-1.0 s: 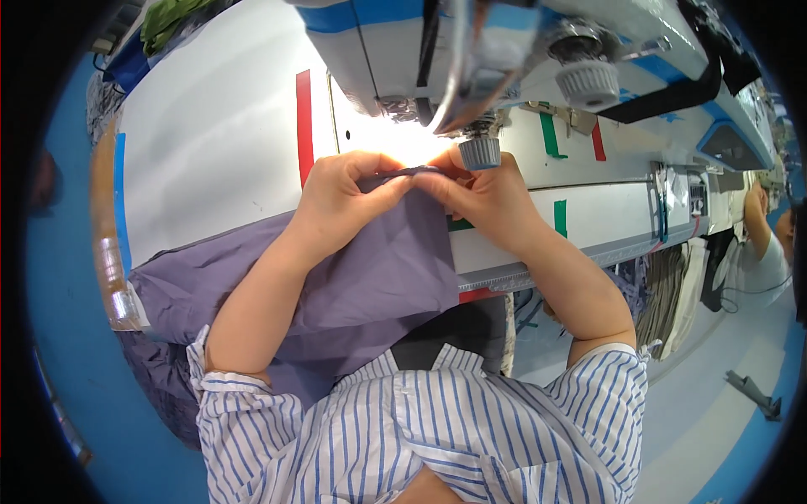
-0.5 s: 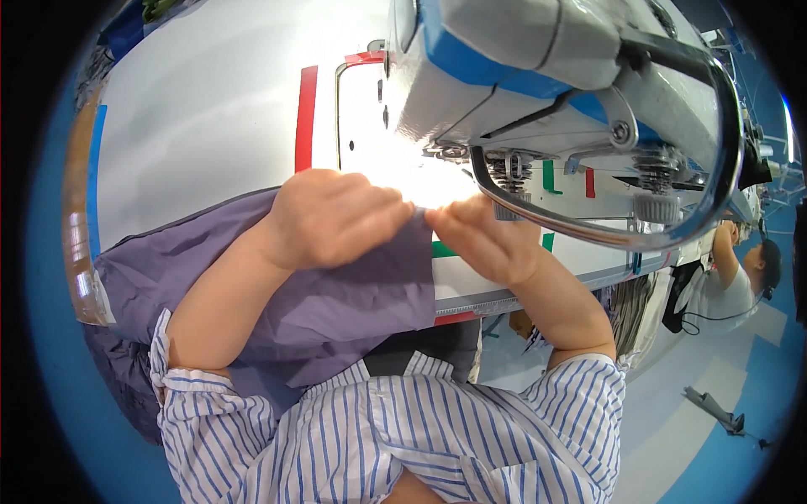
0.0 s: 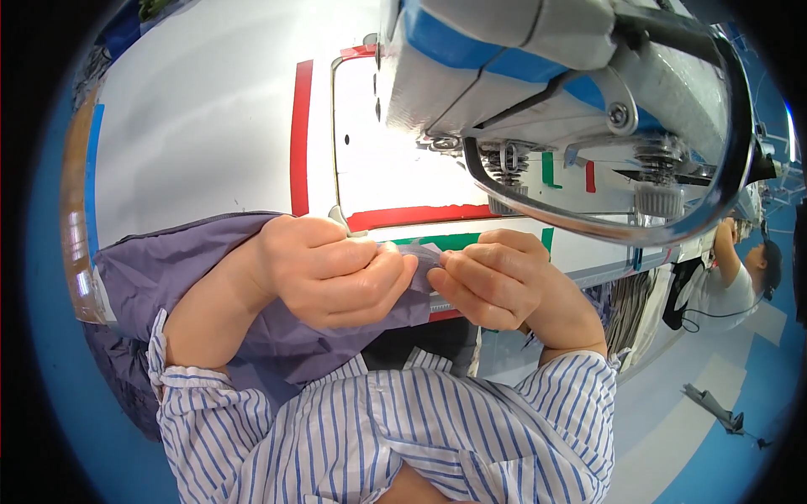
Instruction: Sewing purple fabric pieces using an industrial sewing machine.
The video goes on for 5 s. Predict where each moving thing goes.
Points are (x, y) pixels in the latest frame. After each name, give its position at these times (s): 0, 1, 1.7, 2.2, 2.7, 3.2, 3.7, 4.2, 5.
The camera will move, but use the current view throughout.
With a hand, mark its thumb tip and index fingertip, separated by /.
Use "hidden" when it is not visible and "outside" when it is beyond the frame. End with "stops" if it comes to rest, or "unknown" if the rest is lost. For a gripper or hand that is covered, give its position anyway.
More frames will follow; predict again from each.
purple fabric piece: (280, 315) (347, 265) (331, 258) (315, 263) (313, 256) (305, 253) (314, 250) (307, 237) (275, 273)
left hand: (379, 260)/(398, 266) (362, 312)/(383, 318) (405, 157)/(397, 144) (397, 137)/(382, 133) (399, 128)/(395, 120) (393, 126)/(391, 120) (398, 127)/(395, 119) (289, 238)/(268, 176) (197, 189)/(189, 144)
right hand: (435, 268)/(437, 279) (428, 238)/(434, 229) (426, 177)/(435, 153) (460, 157)/(459, 148) (453, 162)/(455, 151) (491, 145)/(492, 135) (497, 127)/(500, 116) (443, 338)/(443, 313) (372, 389)/(376, 374)

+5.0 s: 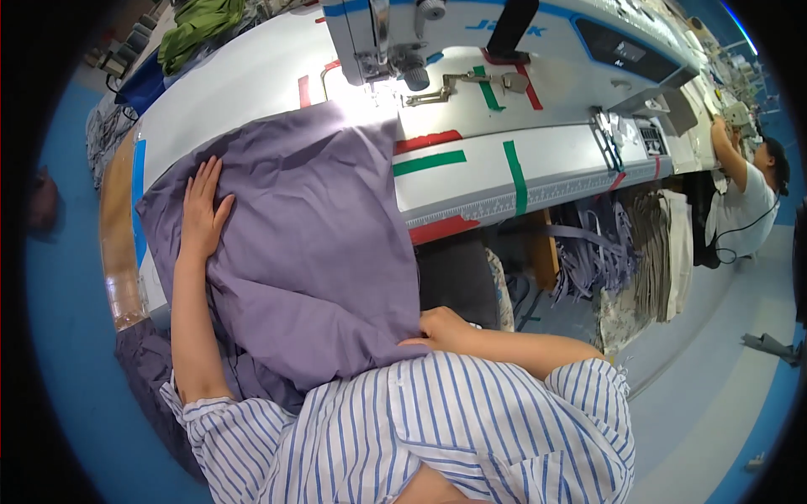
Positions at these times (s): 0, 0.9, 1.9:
left hand: (229, 194)/(219, 160) (386, 306)/(376, 304) (425, 317)/(410, 321)
right hand: (396, 352)/(403, 343) (394, 270)/(396, 271) (441, 315)/(438, 298)

